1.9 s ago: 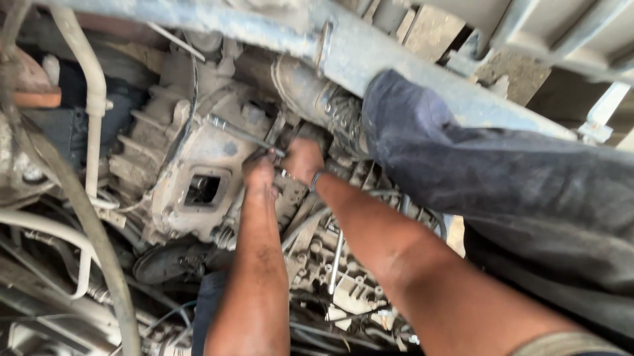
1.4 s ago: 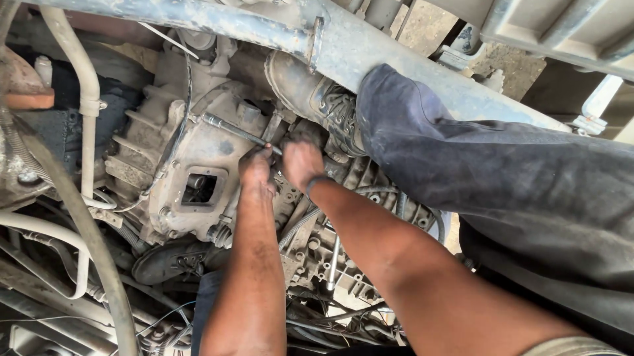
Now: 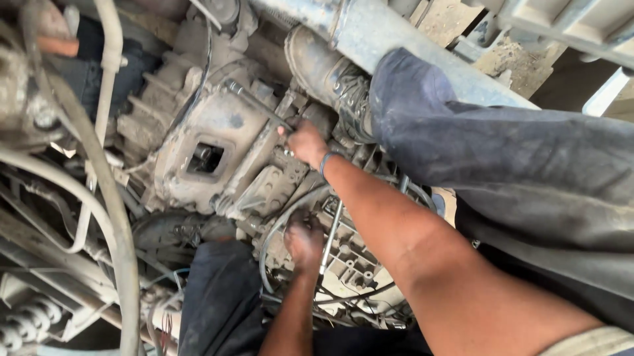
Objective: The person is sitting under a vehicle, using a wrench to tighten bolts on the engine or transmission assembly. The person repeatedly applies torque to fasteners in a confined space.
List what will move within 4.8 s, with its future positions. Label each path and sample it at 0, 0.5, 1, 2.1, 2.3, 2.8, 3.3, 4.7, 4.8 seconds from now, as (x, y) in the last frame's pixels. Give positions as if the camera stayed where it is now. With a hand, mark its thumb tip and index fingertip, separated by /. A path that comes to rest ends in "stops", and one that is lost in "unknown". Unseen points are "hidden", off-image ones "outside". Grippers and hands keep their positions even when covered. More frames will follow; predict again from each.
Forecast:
L-shaped socket wrench: (269, 113) (265, 113) (257, 120) (264, 111) (262, 113) (262, 116) (264, 111) (260, 126) (255, 124)
chrome extension bar: (332, 235) (335, 226) (335, 231) (266, 196) (269, 194) (274, 195) (273, 189) (313, 107) (319, 95)
left hand: (311, 216)/(308, 213) (343, 233)/(329, 233) (339, 240)/(326, 238) (257, 199)/(262, 194) (259, 198)/(265, 192) (268, 189)/(277, 181) (267, 186)/(277, 176) (329, 70)/(320, 67) (323, 101)/(313, 96)
right hand: (286, 140)/(284, 127) (278, 127)/(281, 136) (280, 133)/(274, 136) (276, 124)/(280, 133) (280, 125)/(283, 136) (280, 133)/(284, 138) (276, 123)/(280, 140) (296, 118)/(290, 125) (295, 119)/(291, 127)

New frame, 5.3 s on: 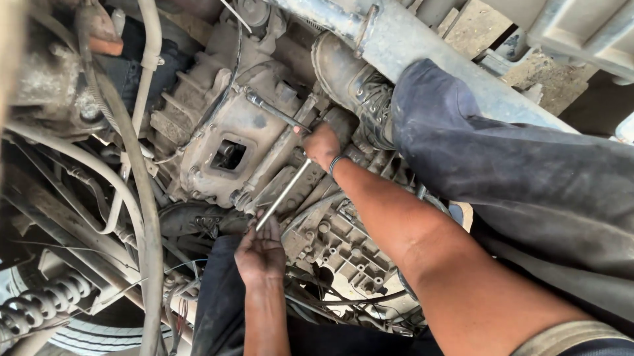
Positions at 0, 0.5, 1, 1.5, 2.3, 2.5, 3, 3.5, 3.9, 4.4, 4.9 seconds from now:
chrome extension bar: (284, 194) (290, 194) (275, 186) (304, 178) (287, 199) (289, 198) (278, 189) (278, 196) (279, 201) (287, 197) (281, 195)
left hand: (251, 227)/(255, 219) (270, 219)/(275, 213) (263, 206)/(250, 203) (307, 181)/(299, 173) (268, 227)/(275, 223) (269, 226)/(276, 223) (240, 224)/(233, 223) (348, 105)/(339, 70) (247, 236)/(248, 230) (265, 232)/(268, 229) (246, 235)/(242, 230)
right hand: (293, 129)/(309, 139) (293, 130)/(309, 136) (302, 124)/(300, 132) (311, 124)/(313, 137) (305, 146)/(310, 133) (300, 140)/(308, 131) (296, 125)/(301, 140) (344, 88)/(333, 84) (304, 138)/(314, 140) (294, 142)/(304, 143) (297, 131)/(305, 136)

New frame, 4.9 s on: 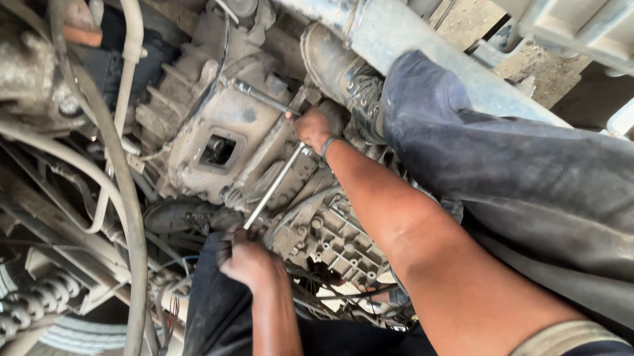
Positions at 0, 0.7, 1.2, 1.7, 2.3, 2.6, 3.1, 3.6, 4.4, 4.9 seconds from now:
chrome extension bar: (274, 186) (281, 178) (276, 195) (285, 188) (283, 188) (277, 170) (291, 153) (280, 193) (266, 189) (334, 105)
left hand: (238, 227)/(234, 222) (253, 206)/(249, 202) (245, 229)/(246, 228) (277, 220)/(267, 221) (275, 224)/(274, 217) (257, 202)/(240, 203) (293, 145)/(281, 144) (259, 225)/(261, 224) (233, 211)/(228, 212) (343, 104)/(328, 94)
right hand: (291, 120)/(299, 126) (296, 119)/(305, 134) (295, 128)/(303, 128) (293, 125)/(298, 122) (292, 131)/(297, 127) (293, 113)/(296, 124) (297, 125)/(297, 131) (292, 131)/(301, 132) (285, 121)/(288, 131) (324, 98)/(304, 112)

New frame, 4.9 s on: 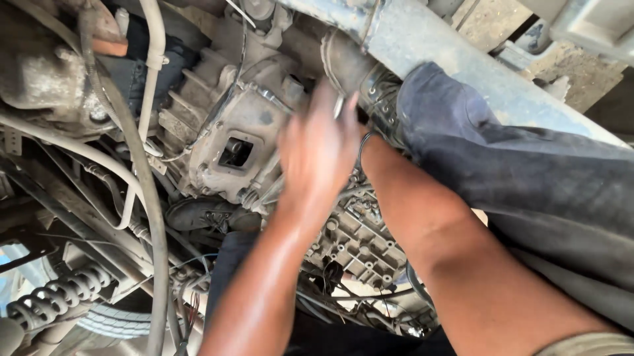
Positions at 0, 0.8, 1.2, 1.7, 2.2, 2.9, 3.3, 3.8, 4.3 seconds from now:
L-shaped socket wrench: (283, 107) (285, 114) (284, 112) (246, 100) (291, 110) (287, 118) (287, 116) (283, 113) (259, 97)
chrome extension bar: (339, 107) (288, 196) (291, 193) (307, 91) (289, 188) (290, 197) (280, 202) (266, 192) (293, 118)
left hand: (348, 105)/(332, 96) (271, 227)/(272, 225) (281, 228)/(275, 227) (327, 81)/(300, 77) (261, 228)/(255, 235) (273, 229)/(268, 227) (264, 234)/(256, 232) (242, 196)/(255, 181) (317, 103)/(309, 116)
right hand: (331, 98)/(312, 113) (299, 133)/(305, 134) (300, 129)/(302, 125) (308, 114)/(306, 118) (302, 119)/(310, 127) (298, 132)/(301, 132) (301, 126)/(302, 129) (301, 123)/(296, 129) (302, 131)/(298, 132)

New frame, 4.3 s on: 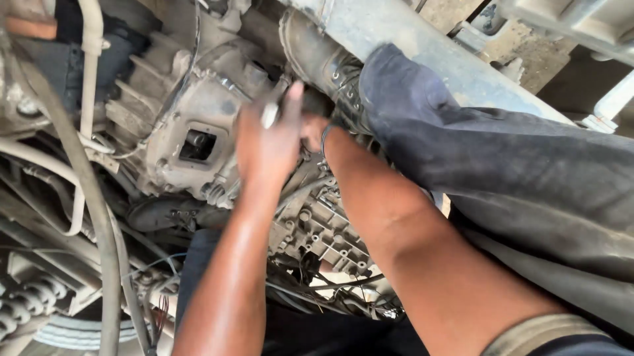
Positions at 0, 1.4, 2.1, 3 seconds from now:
L-shaped socket wrench: (240, 94) (268, 102) (277, 108) (269, 117)
chrome extension bar: (271, 115) (259, 184) (257, 148) (273, 199)
left hand: (296, 99)/(289, 112) (232, 219)/(229, 217) (275, 147)/(262, 130) (252, 229)/(257, 219)
right hand: (285, 128)/(281, 129) (281, 114)/(294, 119) (295, 121)/(290, 131) (285, 142)/(290, 136)

